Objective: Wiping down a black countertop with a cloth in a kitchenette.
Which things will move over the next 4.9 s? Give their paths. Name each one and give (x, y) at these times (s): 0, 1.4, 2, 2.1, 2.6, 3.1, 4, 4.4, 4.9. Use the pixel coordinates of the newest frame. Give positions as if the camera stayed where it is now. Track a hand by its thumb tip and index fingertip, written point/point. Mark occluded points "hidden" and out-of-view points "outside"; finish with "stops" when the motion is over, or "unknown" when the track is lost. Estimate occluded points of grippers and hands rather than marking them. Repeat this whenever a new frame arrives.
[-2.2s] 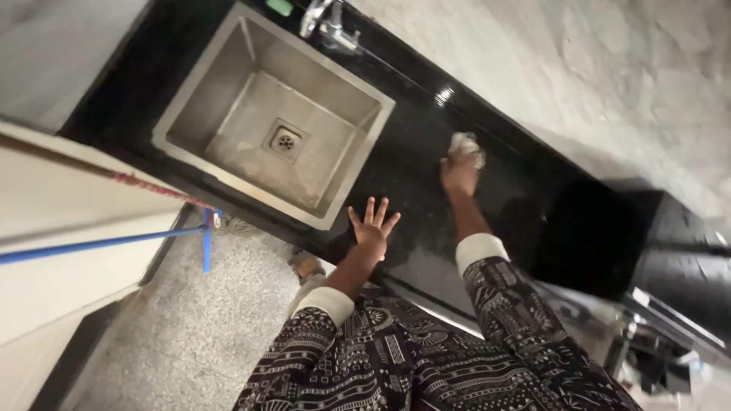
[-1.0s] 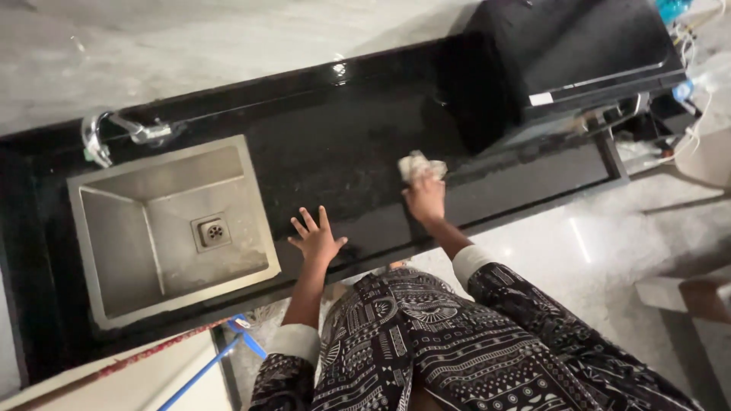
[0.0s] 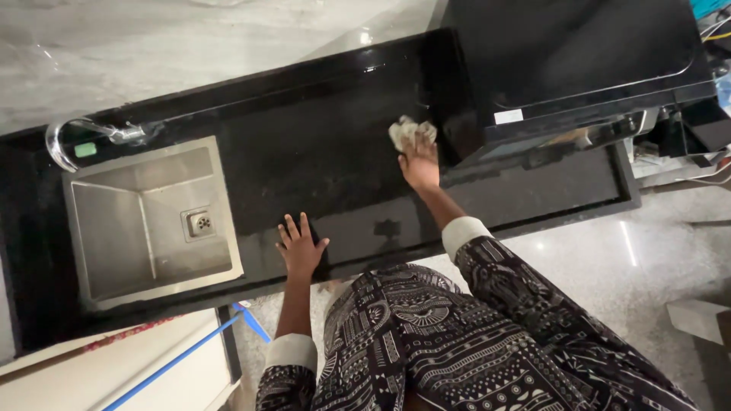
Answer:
off-white cleaning cloth: (412, 135) (340, 179) (334, 160) (312, 199) (391, 182) (445, 187) (399, 198) (497, 176) (433, 162)
left hand: (327, 240)/(302, 214) (301, 246)/(275, 217) (304, 245)/(279, 217) (305, 245)/(281, 216) (307, 245)/(282, 216) (306, 240)/(285, 210) (355, 228)/(343, 198) stops
right hand: (398, 154)/(404, 136) (331, 214)/(331, 192) (328, 185)/(331, 168) (317, 227)/(313, 210) (367, 205)/(378, 188) (422, 201)/(436, 191) (380, 228)/(390, 210) (470, 189)/(486, 175) (409, 184)/(426, 166)

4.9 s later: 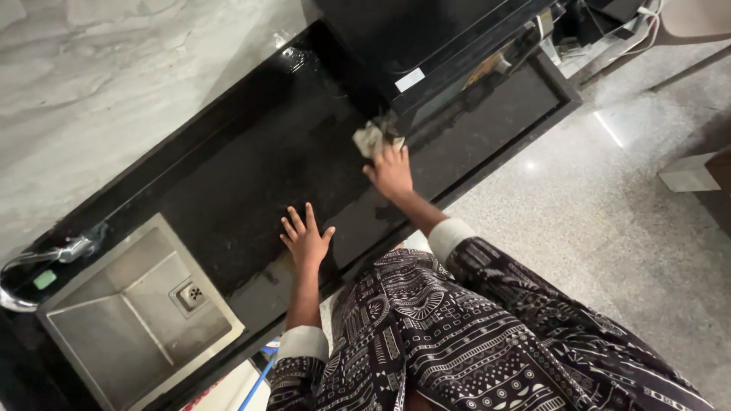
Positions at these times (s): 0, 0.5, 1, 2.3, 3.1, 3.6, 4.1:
off-white cleaning cloth: (377, 140) (380, 142) (374, 168) (416, 152) (470, 111) (461, 107) (426, 133)
left hand: (333, 230)/(307, 205) (340, 219)/(315, 194) (340, 213)/(317, 186) (366, 221)/(339, 191) (355, 223)/(327, 196) (350, 222)/(323, 194) (339, 223)/(317, 191)
right hand: (362, 169)/(373, 146) (370, 172)/(374, 148) (375, 196)/(374, 177) (413, 177)/(410, 160) (448, 135)/(461, 115) (448, 126)/(456, 111) (425, 147)/(426, 137)

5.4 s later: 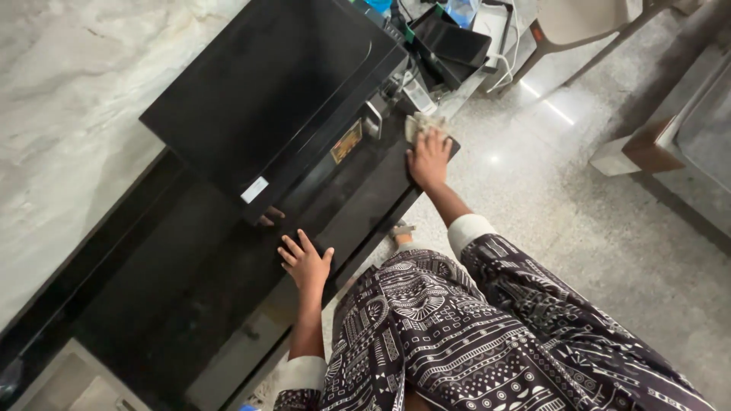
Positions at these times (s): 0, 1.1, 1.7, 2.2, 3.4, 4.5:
off-white cleaning cloth: (425, 129) (403, 152) (376, 160) (344, 187) (402, 152) (406, 141)
left hand: (331, 252)/(299, 233) (349, 251)/(313, 237) (344, 256)/(312, 238) (332, 263)/(306, 240) (342, 258)/(316, 235) (321, 267)/(297, 251)
right hand: (408, 150)/(421, 132) (410, 179)/(403, 160) (363, 185)/(366, 160) (340, 213)/(335, 191) (385, 177)/(395, 157) (398, 167)/(400, 145)

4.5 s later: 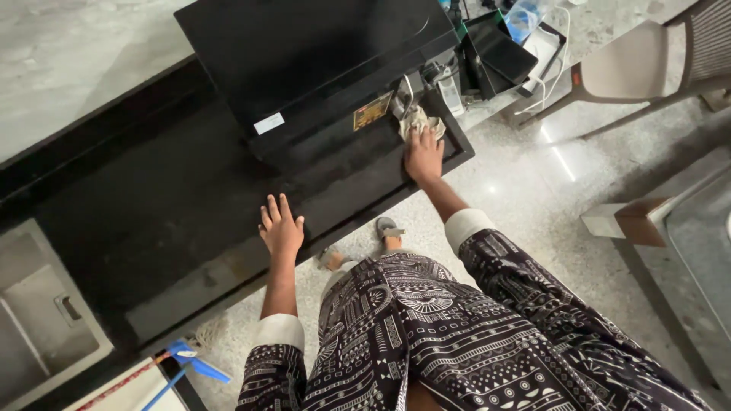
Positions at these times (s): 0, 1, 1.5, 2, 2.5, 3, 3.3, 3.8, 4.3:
off-white cleaning cloth: (421, 126) (425, 128) (431, 130) (335, 196) (296, 213) (285, 228) (299, 165) (270, 182) (281, 160)
left hand: (301, 220)/(282, 196) (305, 225)/(280, 210) (304, 227)/(281, 210) (256, 250)/(222, 241) (251, 259)/(219, 249) (254, 258)/(222, 248) (258, 259)/(225, 251) (266, 261)/(234, 251) (240, 273)/(205, 269)
right hand: (406, 148)/(414, 128) (422, 155)/(424, 132) (425, 151)/(433, 133) (338, 222)/(335, 205) (307, 236)/(301, 223) (301, 245)/(287, 235) (296, 196)/(300, 179) (274, 216)/(271, 190) (281, 186)/(277, 164)

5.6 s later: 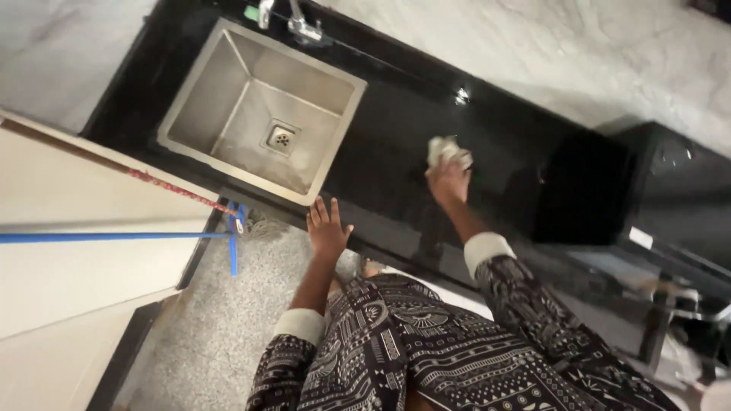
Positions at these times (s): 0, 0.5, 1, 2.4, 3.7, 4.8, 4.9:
off-white cleaning cloth: (449, 154) (393, 146) (368, 207) (350, 177) (409, 136) (317, 201) (316, 202)
left hand: (351, 226)/(332, 197) (357, 229)/(339, 201) (361, 232)/(338, 203) (301, 226)/(281, 194) (333, 234)/(310, 210) (325, 233)/(297, 208) (315, 227)/(286, 203)
right hand: (435, 167)/(444, 153) (385, 170)/(389, 152) (374, 226)/(368, 213) (339, 202)/(337, 182) (402, 157)/(394, 140) (327, 212)/(310, 198) (333, 218)/(317, 202)

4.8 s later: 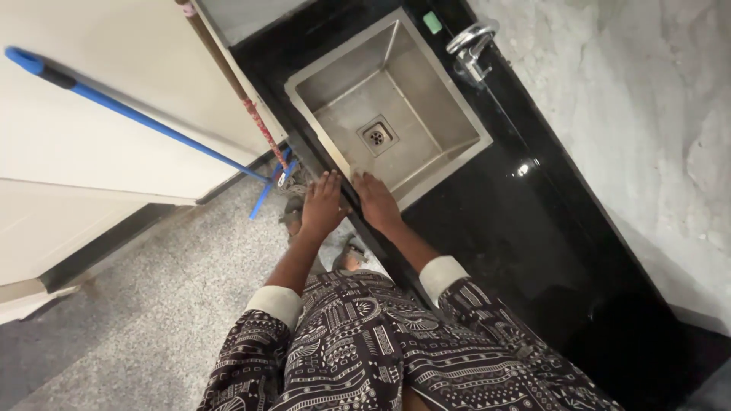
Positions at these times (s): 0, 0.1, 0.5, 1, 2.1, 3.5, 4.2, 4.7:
off-white cleaning cloth: (358, 179) (356, 180) (323, 135) (311, 140) (299, 44) (457, 138) (406, 190) (418, 201)
left hand: (349, 211)/(337, 176) (343, 202)/(329, 166) (313, 161)/(294, 117) (303, 159)/(281, 109) (299, 154)/(275, 113) (290, 153)/(268, 108) (318, 177)/(316, 146) (371, 222)/(371, 186)
right hand: (360, 194)/(353, 173) (363, 202)/(357, 180) (325, 152)/(318, 135) (311, 144)/(312, 144) (303, 57)/(305, 54) (442, 151)/(452, 141) (408, 206)/(413, 205) (411, 220)/(414, 213)

